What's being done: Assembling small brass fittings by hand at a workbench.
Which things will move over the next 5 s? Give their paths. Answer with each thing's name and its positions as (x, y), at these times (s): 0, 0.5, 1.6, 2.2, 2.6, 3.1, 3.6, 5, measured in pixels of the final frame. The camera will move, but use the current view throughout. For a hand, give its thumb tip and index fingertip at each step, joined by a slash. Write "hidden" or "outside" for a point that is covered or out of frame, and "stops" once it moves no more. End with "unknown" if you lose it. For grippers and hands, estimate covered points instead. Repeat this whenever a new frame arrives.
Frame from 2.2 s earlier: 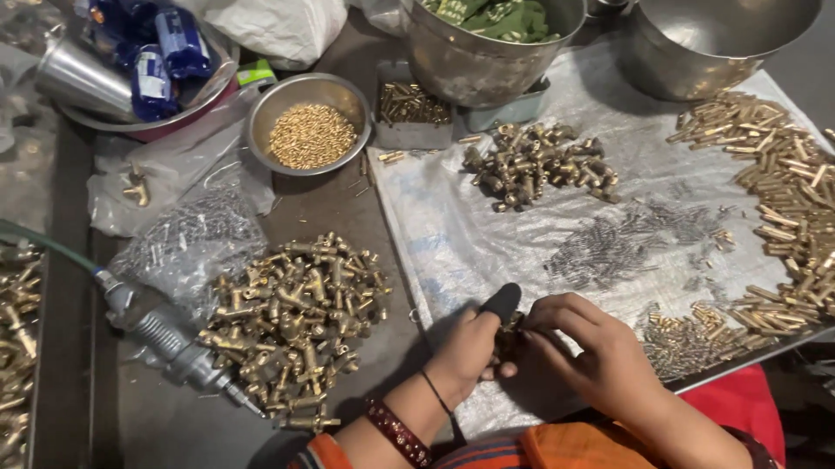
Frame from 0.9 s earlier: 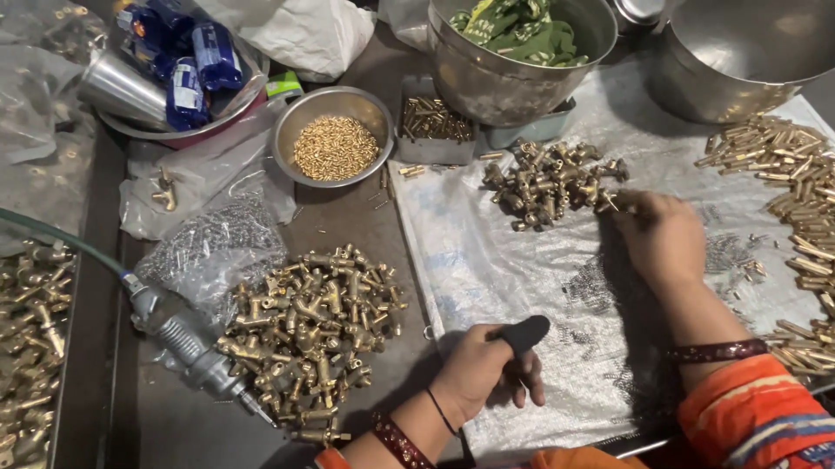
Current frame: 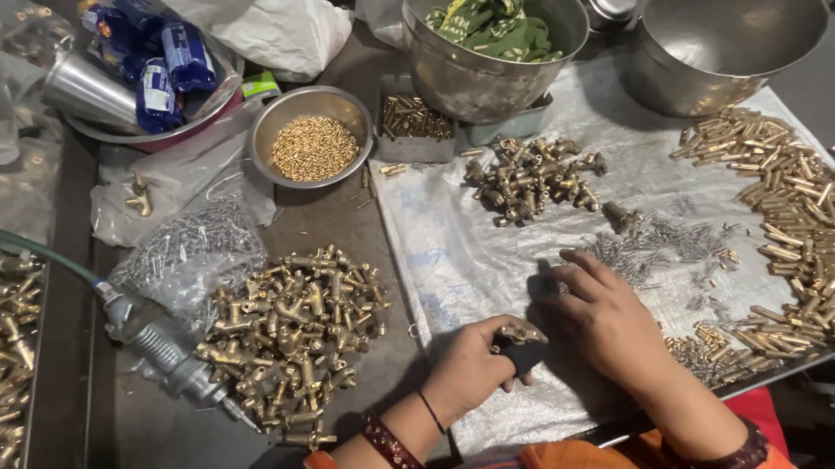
left hand: (527, 355)/(540, 340) (524, 372)/(537, 346) (522, 378)/(553, 355) (534, 350)/(540, 341) (532, 350)/(538, 344) (523, 365)/(536, 335) (525, 363)/(536, 337) (523, 373)/(543, 349)
right hand: (557, 315)/(545, 296) (545, 354)/(543, 341) (773, 250)/(778, 246) (562, 334)/(554, 318) (558, 339)/(550, 324) (554, 341)/(547, 330) (554, 341)/(545, 333) (562, 330)/(552, 316)

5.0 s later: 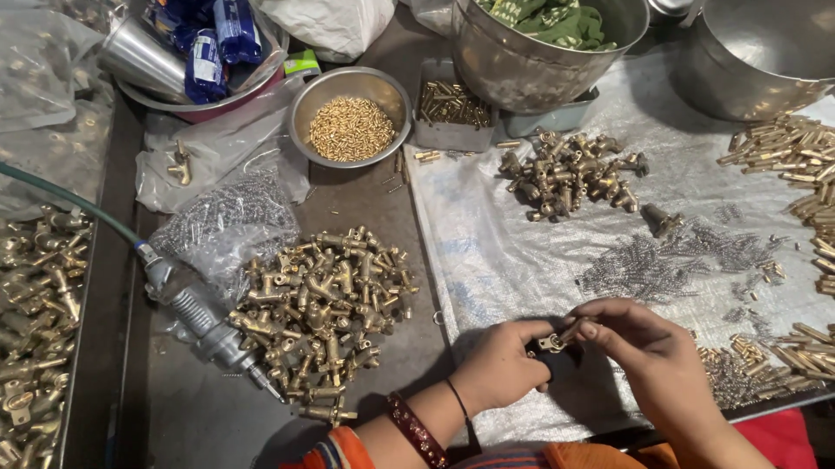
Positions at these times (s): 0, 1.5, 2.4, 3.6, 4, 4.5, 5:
brass valve body: (551, 344) (525, 350) (522, 351) (523, 357) (523, 361) (517, 372) (518, 375)
brass valve body: (661, 221) (661, 221) (661, 221) (661, 221) (661, 221) (650, 221) (530, 326)
left hand: (547, 370)/(569, 347) (537, 315)/(550, 358) (537, 312)/(548, 353) (523, 319)/(530, 346) (540, 315)/(552, 344) (543, 327)/(560, 345) (543, 339)/(554, 327)
right hand: (592, 329)/(581, 315) (726, 350)/(719, 330) (677, 337)/(690, 324) (549, 355)/(545, 341) (561, 347)/(556, 329) (643, 225)/(652, 207) (629, 254)/(638, 229)

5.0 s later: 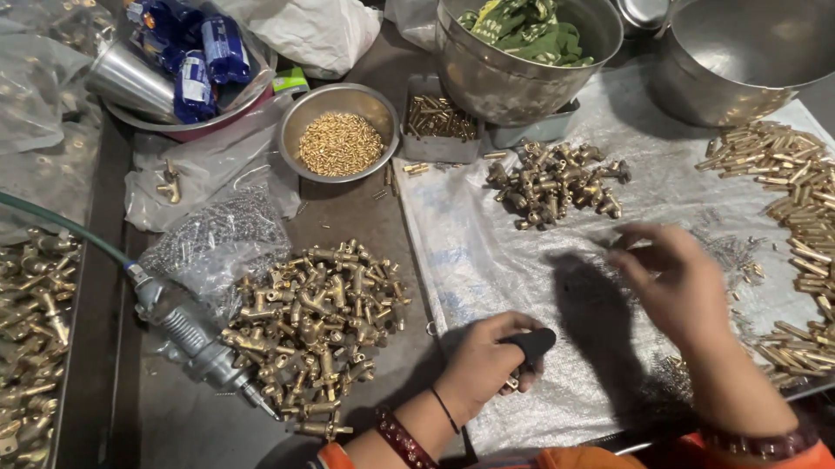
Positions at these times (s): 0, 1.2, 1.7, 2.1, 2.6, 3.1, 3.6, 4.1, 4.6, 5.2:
brass valve body: (511, 383) (521, 391) (522, 393) (513, 391) (514, 393) (513, 394) (512, 394) (509, 386) (506, 383) (502, 368)
brass valve body: (522, 334) (530, 340) (530, 350) (532, 346) (532, 347) (536, 351) (536, 352) (529, 357) (521, 363) (515, 342)
left hand: (535, 346)/(545, 334) (549, 361)/(560, 352) (535, 373)/(551, 361) (537, 367)/(561, 361) (529, 369)/(560, 358) (536, 375)/(551, 364) (535, 361)/(550, 366) (535, 348)/(552, 362) (532, 336)/(545, 362) (518, 309)/(536, 345)
right hand: (615, 260)/(623, 236) (663, 252)/(662, 237) (559, 354)/(555, 340) (789, 328)/(801, 323) (775, 308)/(785, 300) (569, 341)/(555, 328) (565, 367)/(557, 331) (719, 344)/(710, 329) (778, 306)/(771, 304) (748, 286)/(749, 277)

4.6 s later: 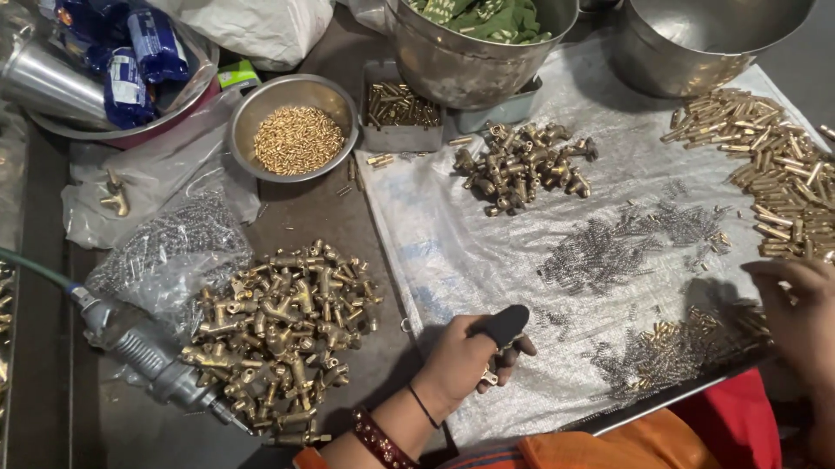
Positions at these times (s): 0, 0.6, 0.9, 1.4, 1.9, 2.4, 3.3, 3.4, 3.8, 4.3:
brass valve body: (489, 377) (484, 362) (486, 362) (486, 363) (487, 366) (481, 361) hidden hidden hidden hidden
brass valve body: (504, 354) (495, 335) (498, 336) (496, 332) (498, 342) (494, 345) hidden hidden hidden hidden
brass valve body: hidden hidden hidden hidden hidden (586, 187) (323, 286) (302, 284) (314, 299) (501, 349)
left hand: (513, 326)/(528, 351) (497, 300)/(517, 335) (504, 296)/(518, 337) (496, 302)/(513, 330) (501, 313)/(519, 333) (505, 310)/(517, 341) (351, 309)/(346, 268) (318, 306)/(308, 264) (343, 328)/(345, 280) (519, 376)/(518, 345)
right hand: (750, 273)/(743, 271) (720, 255)/(721, 246) (702, 248)/(705, 247) (523, 342)/(521, 322) (529, 337)/(531, 323) (583, 196)/(593, 175) (545, 326)/(545, 304) (545, 326)/(543, 308) (588, 293)/(577, 274) (532, 363)/(529, 348)

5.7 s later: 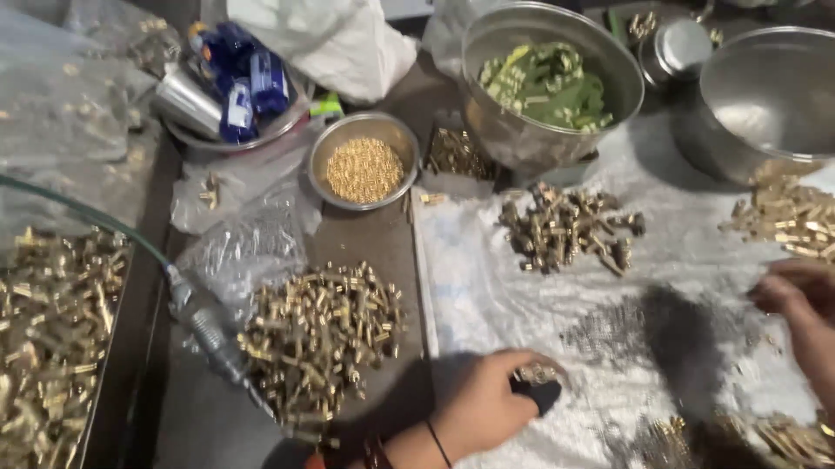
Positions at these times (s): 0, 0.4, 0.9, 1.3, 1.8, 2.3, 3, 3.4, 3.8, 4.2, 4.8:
brass valve body: (536, 374) (549, 366) (545, 365) (548, 370) (569, 399) (532, 381) (528, 370) (540, 376) (528, 393) (509, 368) hidden
small heap of brass valve bodies: (566, 229) (566, 229) (566, 229) (566, 229) (566, 229) (566, 229) (566, 229) (566, 229) (566, 229) (566, 229) (550, 218)
brass stem pin: hidden (598, 373) (579, 379) (575, 379) (584, 394) hidden hidden hidden hidden hidden hidden
left hand: (542, 393)/(554, 363) (540, 404)/(573, 367) (538, 403)/(559, 372) (536, 408)/(560, 371) (564, 424)/(582, 401) (544, 367)/(555, 386) (529, 354)/(541, 384) (535, 341)/(547, 376) (530, 361)/(542, 377) (520, 342)/(521, 367) (526, 370)/(526, 371)
right hand: (761, 286)/(757, 283) (618, 384)/(608, 366) (599, 395)/(591, 379) (593, 406)/(589, 380) (604, 394)/(595, 378) (705, 380)/(705, 359) (664, 404)/(665, 383) (575, 396)/(575, 382) (562, 394)/(565, 383) (603, 305)/(608, 296) (584, 199)/(584, 181)

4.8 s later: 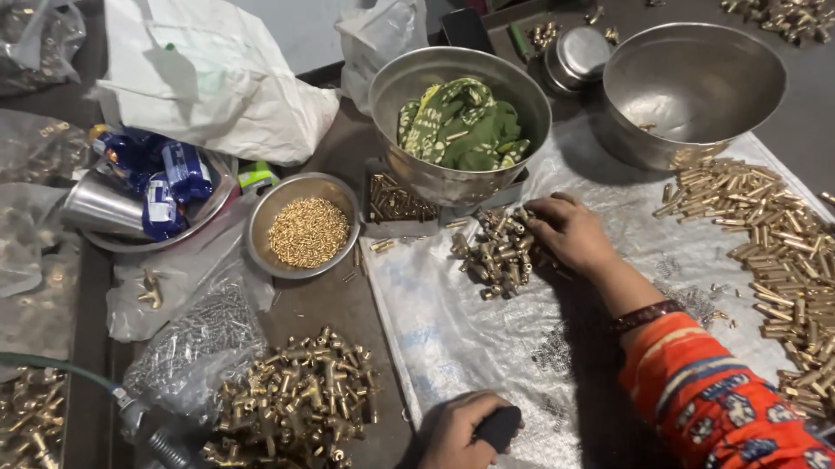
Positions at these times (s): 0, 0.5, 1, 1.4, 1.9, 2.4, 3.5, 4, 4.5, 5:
brass valve body: hidden hidden (575, 322) (523, 411) (527, 432) (532, 415) (518, 402) (526, 429) (513, 422) (514, 428)
small heap of brass valve bodies: (506, 248) (503, 272) stops
left hand: (507, 419)/(510, 418) (488, 420)/(509, 405) (511, 419)/(528, 409) (522, 449)/(528, 403) (537, 458)/(555, 431) (533, 444)/(553, 413) (525, 423)/(535, 401) (522, 457)/(541, 434) (513, 450)/(532, 417) (521, 453)/(524, 440)
right hand: (533, 225)/(529, 207) (609, 288)/(594, 267) (577, 331)/(578, 312) (553, 420)/(561, 392) (738, 384)/(732, 370) (711, 371)/(721, 361) (740, 393)/(739, 374) (726, 395)/(732, 378) (550, 417)/(544, 397) (536, 414)/(542, 412)

